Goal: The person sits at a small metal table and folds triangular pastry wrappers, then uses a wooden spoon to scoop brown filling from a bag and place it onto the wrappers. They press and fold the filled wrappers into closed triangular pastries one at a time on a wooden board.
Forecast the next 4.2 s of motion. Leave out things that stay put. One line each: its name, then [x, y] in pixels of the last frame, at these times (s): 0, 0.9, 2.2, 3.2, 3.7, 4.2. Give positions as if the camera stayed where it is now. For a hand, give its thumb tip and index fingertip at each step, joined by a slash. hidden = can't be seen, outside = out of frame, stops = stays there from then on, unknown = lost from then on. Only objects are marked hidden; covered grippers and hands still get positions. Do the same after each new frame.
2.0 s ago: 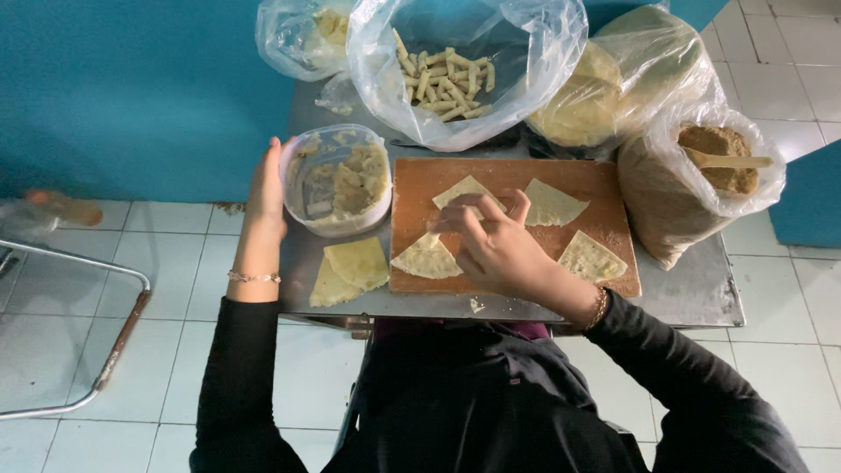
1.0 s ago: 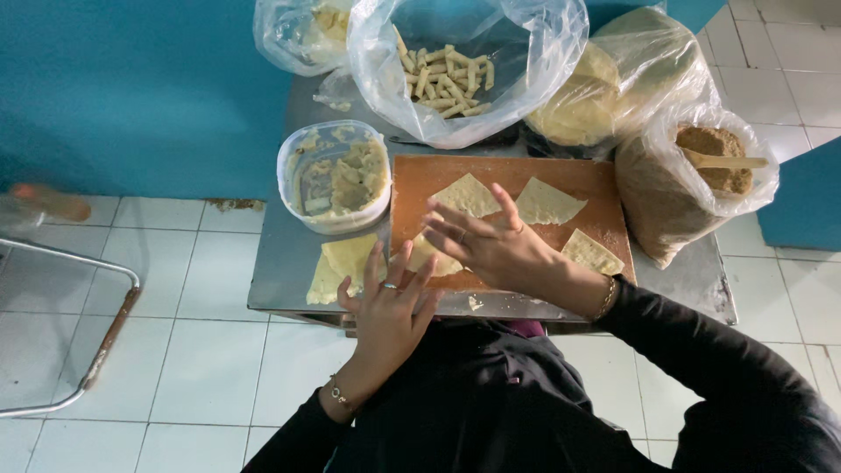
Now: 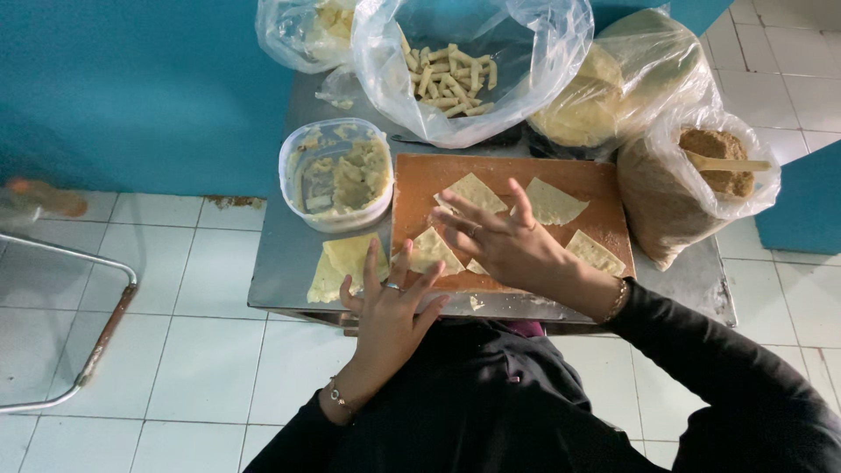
left hand: [444, 301]/[441, 267] [506, 305]/[505, 262] [504, 308]/[501, 271] [506, 303]/[503, 268] [561, 319]/[564, 279] [570, 313]/[569, 271]
right hand: [469, 249]/[437, 223] [536, 267]/[504, 225] [512, 285]/[498, 268] [589, 243]/[559, 208] [611, 281]/[611, 251] [597, 290]/[587, 237]

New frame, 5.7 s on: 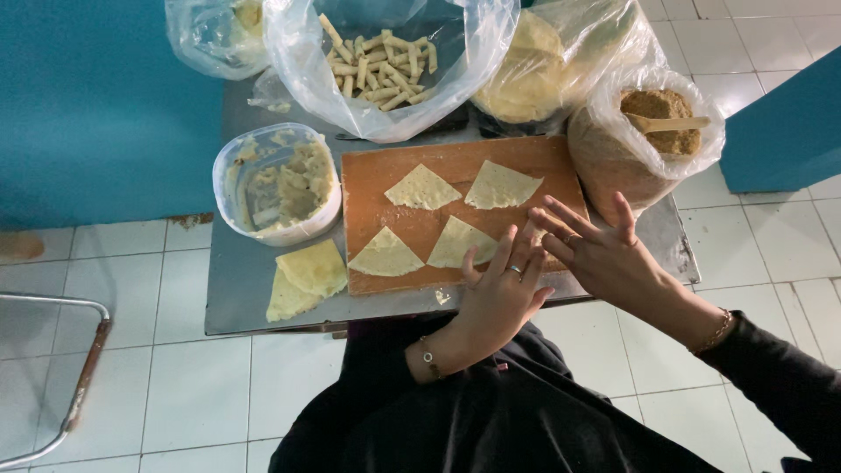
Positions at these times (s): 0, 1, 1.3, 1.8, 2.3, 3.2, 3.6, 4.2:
left hand: [549, 289]/[538, 250] [528, 249]/[512, 209] [522, 240]/[503, 194] [520, 239]/[499, 196] [520, 234]/[502, 195] [518, 236]/[502, 196] [517, 235]/[505, 195] [454, 226]/[437, 182]
right hand: [569, 250]/[538, 226] [523, 180]/[522, 152] [502, 186]/[488, 154] [520, 195]/[489, 153] [536, 195]/[509, 176] [522, 191]/[487, 162] [519, 188]/[492, 143] [456, 198]/[427, 153]

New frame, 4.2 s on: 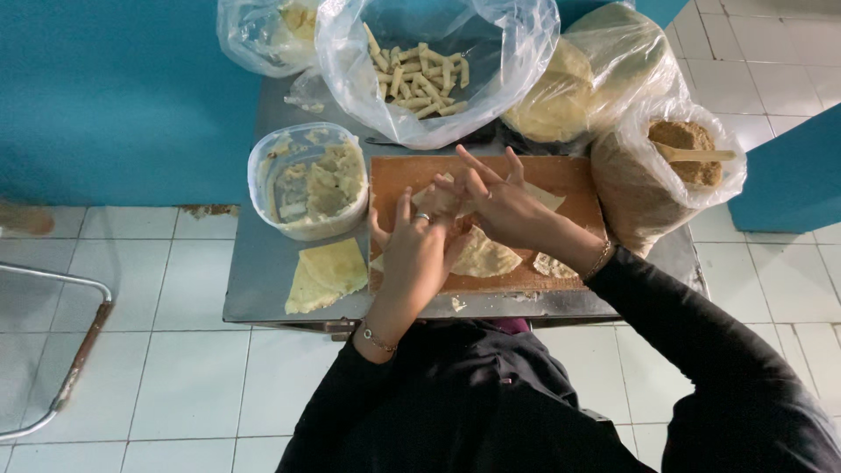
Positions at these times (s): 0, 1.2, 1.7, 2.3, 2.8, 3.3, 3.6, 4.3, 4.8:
left hand: [467, 238]/[454, 193] [468, 233]/[456, 205] [467, 234]/[457, 202] [458, 241]/[445, 217] [222, 231]/[241, 254] [238, 230]/[251, 246] [240, 227]/[251, 247] [250, 228]/[256, 242] [252, 227]/[257, 240]
right hand: [471, 211]/[447, 164] [469, 210]/[456, 192] [474, 193]/[457, 178] [466, 199]/[431, 166] [367, 253]/[355, 235] [416, 244]/[404, 214] [420, 238]/[404, 214] [377, 256]/[371, 239] [391, 260]/[376, 244]

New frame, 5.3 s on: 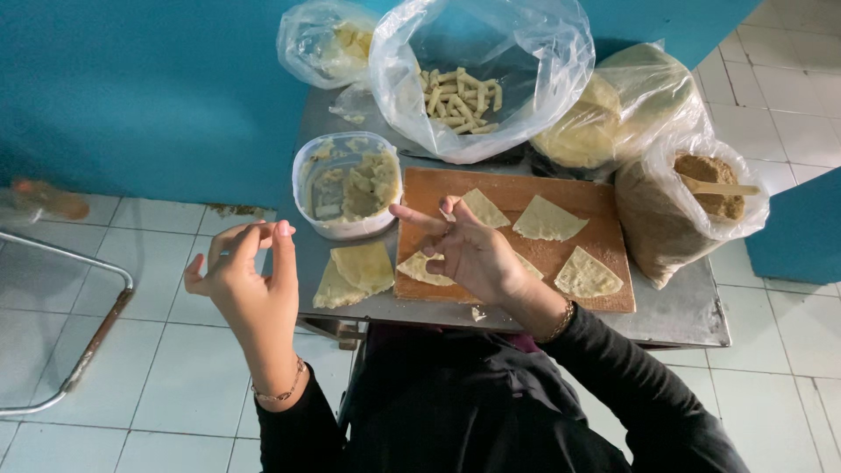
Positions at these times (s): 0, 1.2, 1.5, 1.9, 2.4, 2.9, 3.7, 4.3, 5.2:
small wooden spoon: [719, 188] [719, 188] [705, 188] [705, 190] [741, 192] [569, 250] [527, 253] [529, 253] [533, 248]
left hand: [284, 224]/[287, 238] [358, 239]/[362, 251] [400, 258]/[403, 271] [384, 251]/[385, 269] [397, 252]/[398, 264] [443, 267]/[451, 253] [469, 289]/[488, 263] [472, 292]/[489, 267] [468, 286]/[474, 274]
right hand: [452, 217]/[445, 216] [694, 216]/[724, 210] [716, 198]/[717, 203] [754, 185]/[738, 196] [803, 195]/[790, 193] [620, 235]/[600, 241] [552, 245]/[545, 241] [556, 244]/[546, 238] [563, 237]/[554, 238]

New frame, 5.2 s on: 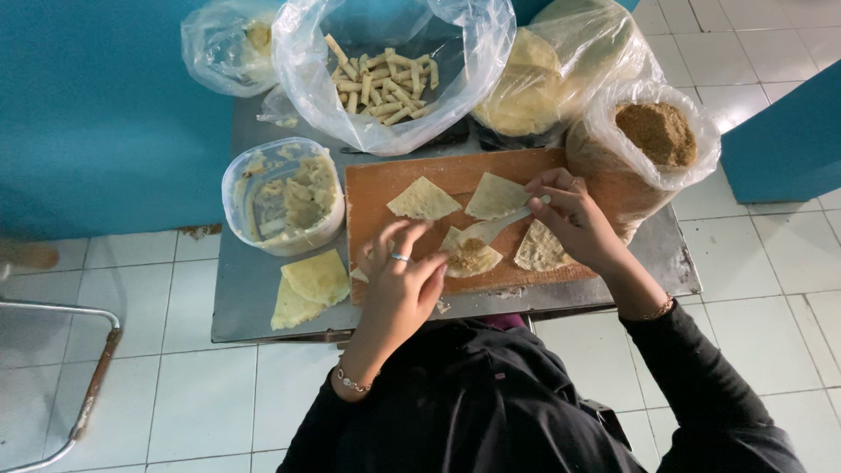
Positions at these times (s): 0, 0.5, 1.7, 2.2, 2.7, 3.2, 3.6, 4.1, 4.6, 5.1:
small wooden spoon: [502, 222] [445, 236] [421, 252] [423, 252] [421, 252] [422, 251] [494, 221] [716, 149] [695, 147] [696, 141]
left hand: [443, 272]/[447, 259] [371, 264]/[372, 256] [361, 283]/[394, 271] [358, 283]/[391, 265] [360, 280]/[397, 266] [369, 284]/[386, 267] [376, 270]/[375, 269] [364, 265]/[363, 262] [381, 257]/[377, 258] [428, 257]/[432, 250]
right hand: [532, 205]/[524, 206] [480, 223]/[479, 228] [451, 248]/[447, 241] [450, 253]/[449, 246] [448, 254]/[448, 249] [451, 254]/[450, 247] [540, 222]/[536, 220] [749, 183]/[744, 191] [740, 150]/[720, 166] [743, 146]/[724, 164]

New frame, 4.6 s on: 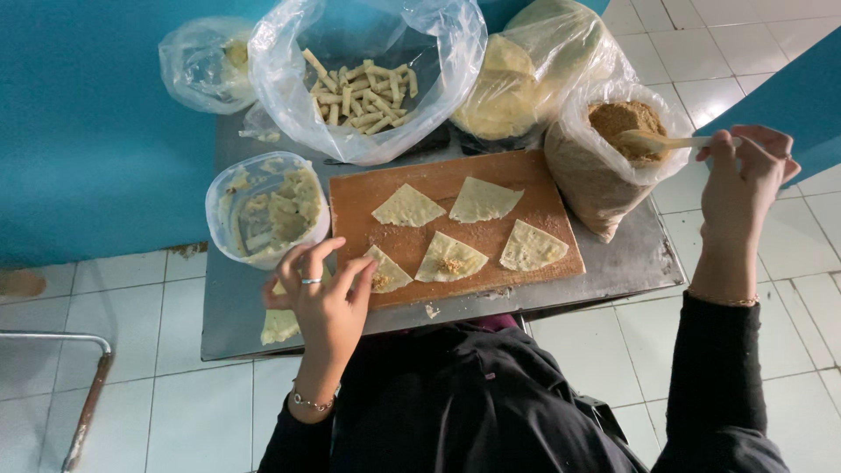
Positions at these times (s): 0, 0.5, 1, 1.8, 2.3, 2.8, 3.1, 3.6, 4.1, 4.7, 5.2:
small wooden spoon: [673, 142] [673, 136] [680, 130] [595, 223] [567, 232] [566, 234] [567, 235] [569, 233] [553, 222] [441, 185] [436, 186]
left hand: [371, 265]/[367, 267] [418, 263]/[421, 256] [412, 264]/[416, 256] [486, 283]/[490, 267] [501, 267]/[528, 242] [502, 270]/[527, 244] [506, 269]/[525, 250] [508, 270]/[529, 245] [434, 250]/[450, 226] [378, 233]/[407, 200] [381, 229]/[405, 199]
right hand: [716, 142]/[698, 159] [718, 139]/[702, 157] [733, 138]/[715, 151] [648, 206]/[633, 219] [602, 225]/[590, 237] [602, 227]/[588, 234] [599, 228]/[588, 237] [602, 226]/[591, 230] [592, 212]/[577, 229] [469, 174]/[468, 177] [464, 174]/[462, 170]

